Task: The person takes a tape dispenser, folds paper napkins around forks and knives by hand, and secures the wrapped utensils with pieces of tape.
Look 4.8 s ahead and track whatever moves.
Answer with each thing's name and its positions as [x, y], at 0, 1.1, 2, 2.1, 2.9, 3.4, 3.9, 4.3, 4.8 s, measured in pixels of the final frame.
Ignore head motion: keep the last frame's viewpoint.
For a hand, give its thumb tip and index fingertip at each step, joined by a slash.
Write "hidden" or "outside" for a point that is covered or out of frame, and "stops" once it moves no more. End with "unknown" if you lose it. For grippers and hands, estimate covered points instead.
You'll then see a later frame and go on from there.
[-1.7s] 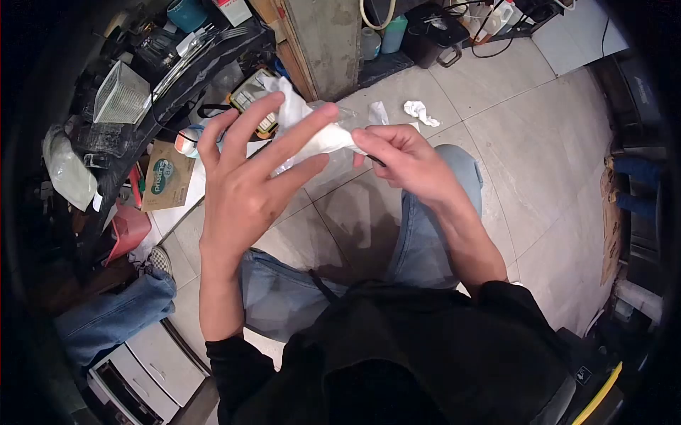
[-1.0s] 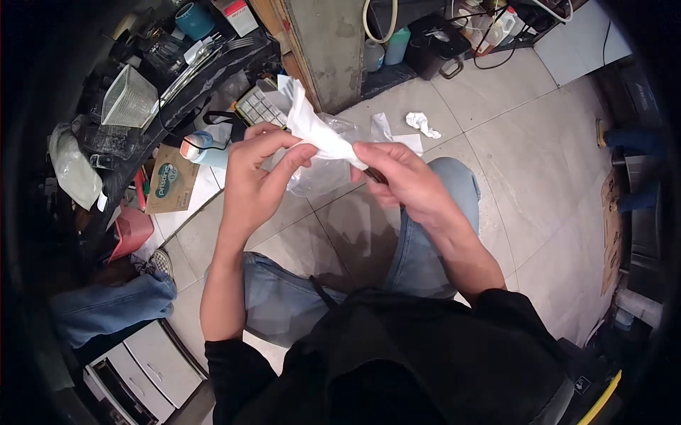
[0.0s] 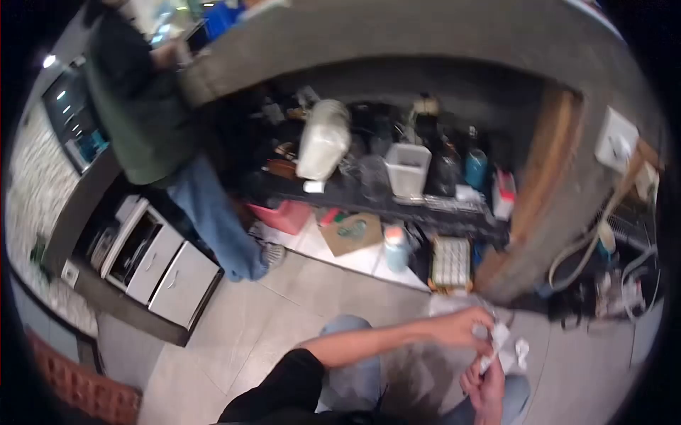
napkin-wrapped fork and knife: [495, 342] [510, 348] [539, 366] [538, 364] [544, 360] [558, 378] [538, 379] [527, 367] [532, 374]
blue tape dispenser: [221, 18] [223, 21] [216, 19] [207, 21] [147, 79] [280, 273] [348, 312] [352, 312] [358, 313]
left hand: [484, 355]/[494, 342] [230, 10]/[214, 28] [213, 14]/[193, 28] [203, 17]/[183, 33] [118, 105]/[111, 108] [281, 310]/[243, 299] [352, 329]/[333, 323] [357, 332]/[337, 327] [340, 330]/[342, 331]
right hand: [498, 348]/[479, 363] [509, 355]/[493, 371] [534, 373]/[513, 388] [533, 373]/[510, 387] [538, 371]/[517, 374] [553, 387]/[526, 397] [538, 386]/[509, 398] [528, 375]/[499, 389] [531, 379]/[504, 396]

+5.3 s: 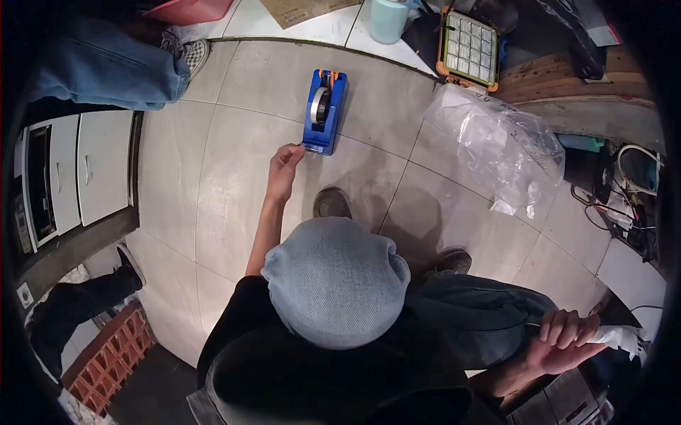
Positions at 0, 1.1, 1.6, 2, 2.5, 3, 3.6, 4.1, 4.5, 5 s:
napkin-wrapped fork and knife: [611, 337] [609, 337] [603, 272] [657, 240] [647, 267] [636, 244] [636, 252] [629, 226] [633, 223] [626, 220]
left hand: [302, 149]/[304, 151] [305, 153]/[306, 152] [242, 147]/[247, 139] unknown
right hand: [609, 339]/[578, 343] [608, 340]/[576, 344] [584, 277]/[565, 276] [624, 248]/[595, 256] [619, 258]/[590, 287] [608, 239]/[584, 280] [606, 242]/[578, 286] [591, 241]/[568, 241] [588, 232]/[572, 239] [564, 259]/[573, 246]

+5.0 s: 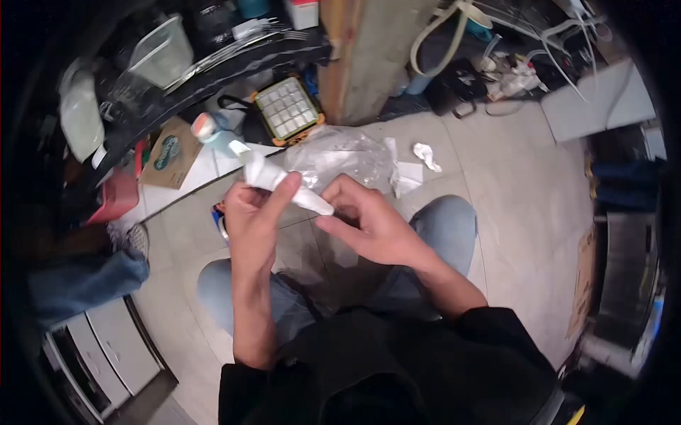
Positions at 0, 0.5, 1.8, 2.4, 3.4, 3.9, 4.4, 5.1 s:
napkin-wrapped fork and knife: [279, 181] [411, 144] [398, 166] stops
metal fork: hidden hidden [232, 46] [361, 62] [496, 152] [472, 149] [438, 167] [392, 121]
metal table knife: hidden hidden [170, 75] [170, 75] [246, 14] [153, 6] [373, 180] [289, 123]
left hand: [295, 181]/[291, 171] [183, 198]/[202, 167] [223, 159]/[215, 152] [197, 55]/[199, 55] [232, 29]/[230, 25] [206, 5]/[203, 18] [290, 212]/[321, 186] [281, 131]/[305, 132]
right hand: [319, 224]/[323, 209] [422, 163]/[425, 161] [272, 41]/[270, 38] [416, 76]/[417, 63] [520, 82]/[510, 66] [493, 73]/[470, 57] [452, 92]/[422, 91] [400, 92]/[359, 66]

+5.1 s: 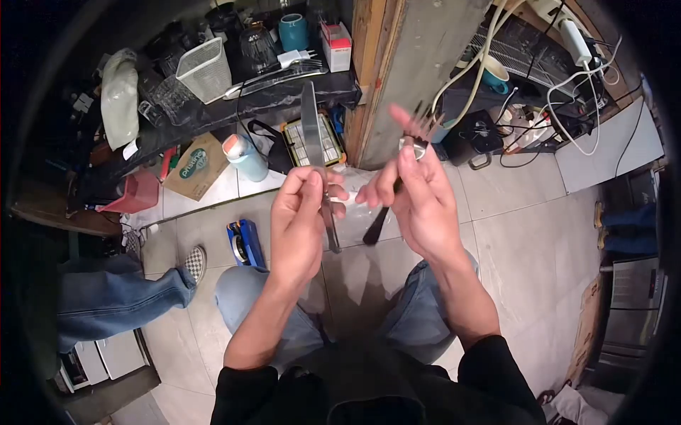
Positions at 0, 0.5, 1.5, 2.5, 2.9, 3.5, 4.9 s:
metal fork: [402, 172] [370, 173] [314, 170] [301, 195] [308, 196] [454, 129] [432, 142]
metal table knife: [318, 165] [366, 164] [308, 167] [307, 203] [317, 204] [458, 135] [443, 158]
left hand: [309, 169]/[328, 173] [362, 182]/[371, 192] [310, 175]/[319, 179] [277, 144]/[287, 163] [288, 149]/[303, 161] [367, 208]/[370, 206] [336, 196]/[331, 192]
right hand: [411, 148]/[381, 121] [382, 149]/[363, 158] [336, 213]/[343, 204] [325, 220]/[309, 219] [328, 219]/[317, 228] [456, 145]/[438, 137] [436, 164]/[418, 160]

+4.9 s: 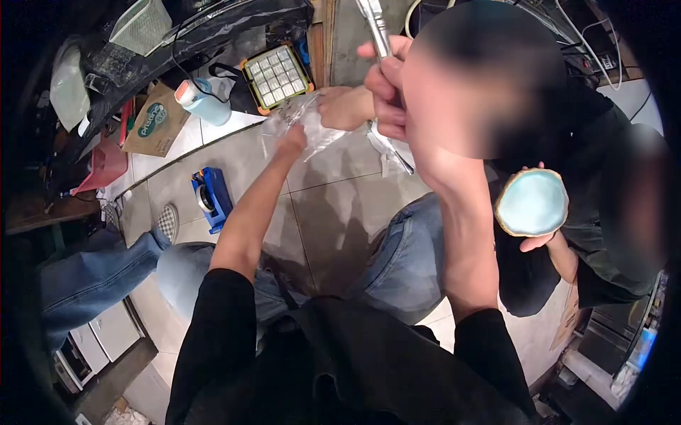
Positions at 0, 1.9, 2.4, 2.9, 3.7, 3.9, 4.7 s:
metal fork: [379, 32] hidden [485, 84] [488, 185] [466, 212] [478, 209] [472, 214]
metal table knife: [372, 28] hidden [484, 58] [506, 164] [461, 192] [481, 188] [470, 205]
white paper napkin: hidden hidden [333, 88] [390, 184] [384, 212] [378, 207] [415, 212]

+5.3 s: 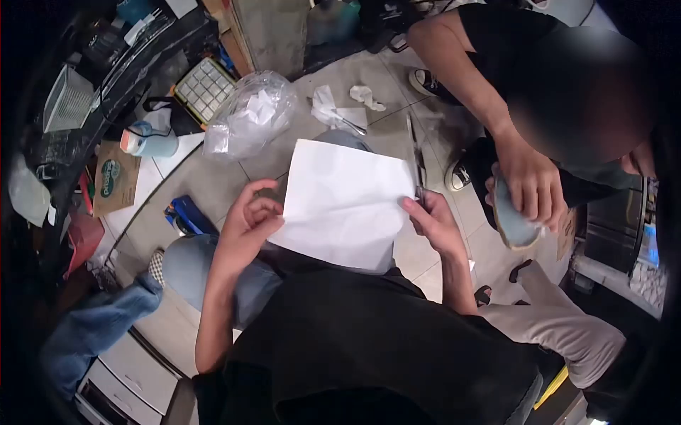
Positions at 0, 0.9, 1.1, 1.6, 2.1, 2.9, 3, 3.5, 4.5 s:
metal fork: [419, 183] [395, 140] [383, 157] [384, 136] [399, 133] [315, 196] [319, 199] [318, 196] [293, 160]
metal table knife: [414, 159] [392, 122] [381, 139] [381, 120] [395, 115] [310, 192] [317, 196] [313, 192] [287, 155]
white paper napkin: [343, 205] [304, 179] [295, 171] [305, 168] [315, 171] [323, 169] [323, 169] [323, 169] [329, 190]
left hand: [283, 225]/[277, 189] [281, 215]/[288, 201] [266, 180]/[277, 175] [282, 223]/[251, 194] [274, 236]/[268, 231] [318, 192]/[316, 194] [319, 187]/[322, 194] [314, 185]/[293, 195] [359, 160]/[342, 158]
right hand: [404, 201]/[412, 215] [374, 170]/[374, 156] [360, 190]/[358, 152] [358, 162]/[356, 161] [376, 156]/[378, 162] [335, 219]/[324, 226] [335, 223]/[324, 224] [334, 225]/[337, 215] [336, 222]/[338, 211]

